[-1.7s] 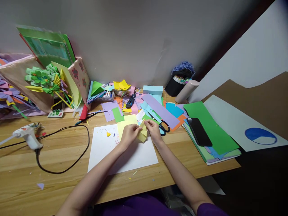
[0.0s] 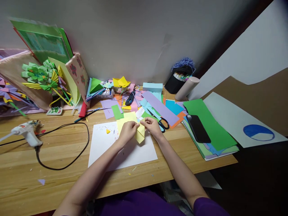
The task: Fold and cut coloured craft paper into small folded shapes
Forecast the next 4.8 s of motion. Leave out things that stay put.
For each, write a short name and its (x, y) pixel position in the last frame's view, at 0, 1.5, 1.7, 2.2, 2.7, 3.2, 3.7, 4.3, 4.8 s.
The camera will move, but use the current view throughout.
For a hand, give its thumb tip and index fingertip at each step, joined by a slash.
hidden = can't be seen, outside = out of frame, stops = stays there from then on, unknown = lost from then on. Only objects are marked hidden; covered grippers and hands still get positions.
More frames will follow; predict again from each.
pale yellow paper square: (140, 133) (137, 128) (138, 128) (136, 125) (136, 121) (138, 124) (131, 125) (133, 125) (133, 118)
left hand: (139, 124)/(138, 130) (135, 121)/(135, 126) (135, 121)/(135, 125) (134, 120)/(135, 123) (139, 122)/(136, 121) (139, 124)/(138, 124) (133, 124)/(129, 125) (134, 125)/(130, 125) (133, 119)/(131, 119)
right hand: (141, 122)/(143, 123) (139, 126)/(142, 126) (138, 126)/(141, 127) (137, 128)/(139, 127) (136, 128)/(136, 122) (139, 128)/(138, 127) (148, 120)/(148, 120) (146, 120)/(147, 122) (143, 119)/(142, 121)

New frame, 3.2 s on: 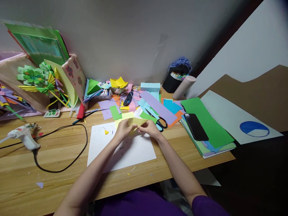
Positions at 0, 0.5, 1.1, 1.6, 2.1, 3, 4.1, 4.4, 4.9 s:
pale yellow paper square: (136, 124) (129, 125) (131, 126) (131, 119) (131, 119) (131, 119) (142, 112) stops
pale yellow paper square: (125, 116) (125, 116) (125, 116) (125, 116) (125, 116) (125, 116) (133, 124) stops
left hand: (137, 124)/(136, 124) (131, 124)/(127, 125) (132, 125)/(128, 126) (131, 119)/(129, 119) (132, 122)/(132, 126) (129, 115)/(128, 122) (133, 120)/(131, 125) (133, 120)/(127, 125) (133, 119)/(128, 125)
right hand: (137, 128)/(137, 127) (146, 120)/(146, 120) (144, 120)/(145, 122) (141, 119)/(140, 121) (138, 121)/(137, 124) (133, 127)/(133, 130) (141, 120)/(139, 119) (139, 124)/(133, 120) (137, 125)/(131, 121)

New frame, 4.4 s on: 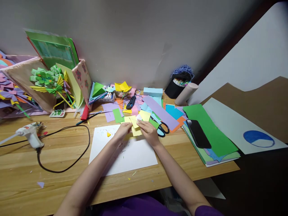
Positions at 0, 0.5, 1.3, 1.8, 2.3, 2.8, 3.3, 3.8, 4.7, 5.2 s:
pale yellow paper square: (136, 126) (136, 128) (140, 132) (140, 133) (140, 136) (139, 139) (138, 140) (135, 139) (135, 128) (137, 132)
left hand: (135, 123)/(130, 128) (135, 122)/(130, 128) (140, 128)/(136, 133) (140, 128)/(135, 134) (141, 132)/(136, 137) (140, 133)/(133, 137) (140, 136)/(136, 139) (137, 130)/(133, 134) (133, 123)/(132, 124) (136, 129)/(135, 131)
right hand: (141, 127)/(136, 123) (140, 129)/(134, 124) (142, 124)/(142, 128) (141, 125)/(143, 130) (143, 123)/(141, 126) (140, 128)/(143, 130) (142, 124)/(144, 135) (137, 130)/(140, 136) (141, 126)/(139, 127) (142, 127)/(142, 128)

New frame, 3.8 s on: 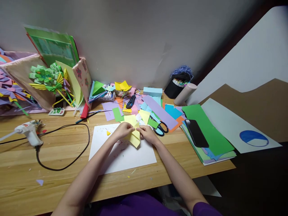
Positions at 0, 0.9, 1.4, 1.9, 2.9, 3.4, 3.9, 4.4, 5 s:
pale yellow paper square: (135, 137) (135, 126) (138, 131) (138, 133) (150, 118) stops
pale yellow paper square: (130, 119) (130, 119) (130, 119) (130, 119) (132, 122) (136, 125) (134, 126) (139, 128) (140, 129)
left hand: (136, 129)/(133, 132) (133, 122)/(132, 123) (135, 128)/(134, 130) (135, 129)/(135, 130) (130, 126)/(128, 121) (134, 121)/(133, 127) (135, 121)/(132, 127) (138, 125)/(134, 130) (138, 125)/(135, 131)
right hand: (137, 129)/(140, 135) (141, 125)/(139, 126) (142, 126)/(141, 127) (140, 126)/(139, 128) (140, 125)/(140, 120) (142, 124)/(138, 120) (140, 126)/(134, 121) (140, 124)/(140, 126) (142, 123)/(142, 128)

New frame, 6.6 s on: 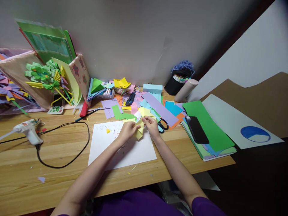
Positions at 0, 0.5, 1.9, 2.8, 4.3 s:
pale yellow paper square: (140, 130) (140, 131) (134, 125) (136, 130) (147, 113)
pale yellow paper square: (126, 121) (126, 121) (126, 121) (126, 121) (138, 119)
left hand: (140, 126)/(134, 131) (140, 126)/(134, 132) (133, 121)/(131, 122) (135, 125)/(136, 127) (135, 124)/(134, 124)
right hand: (143, 118)/(142, 120) (145, 117)/(145, 123) (141, 121)/(140, 122) (139, 124)/(138, 126) (143, 118)/(142, 118)

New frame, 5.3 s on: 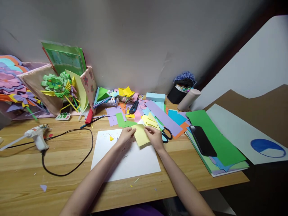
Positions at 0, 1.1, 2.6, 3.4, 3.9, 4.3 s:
pale yellow paper square: (141, 135) (135, 136) (142, 142) (145, 142) (145, 142) (143, 146)
left hand: (138, 128)/(135, 134) (137, 127)/(136, 132) (143, 135)/(140, 138) (142, 134)/(141, 140) (143, 135)/(140, 139) (143, 136)/(139, 141)
right hand: (145, 130)/(143, 128) (139, 137)/(136, 133) (143, 131)/(142, 132) (145, 128)/(145, 131) (146, 128)/(146, 132) (143, 131)/(147, 136)

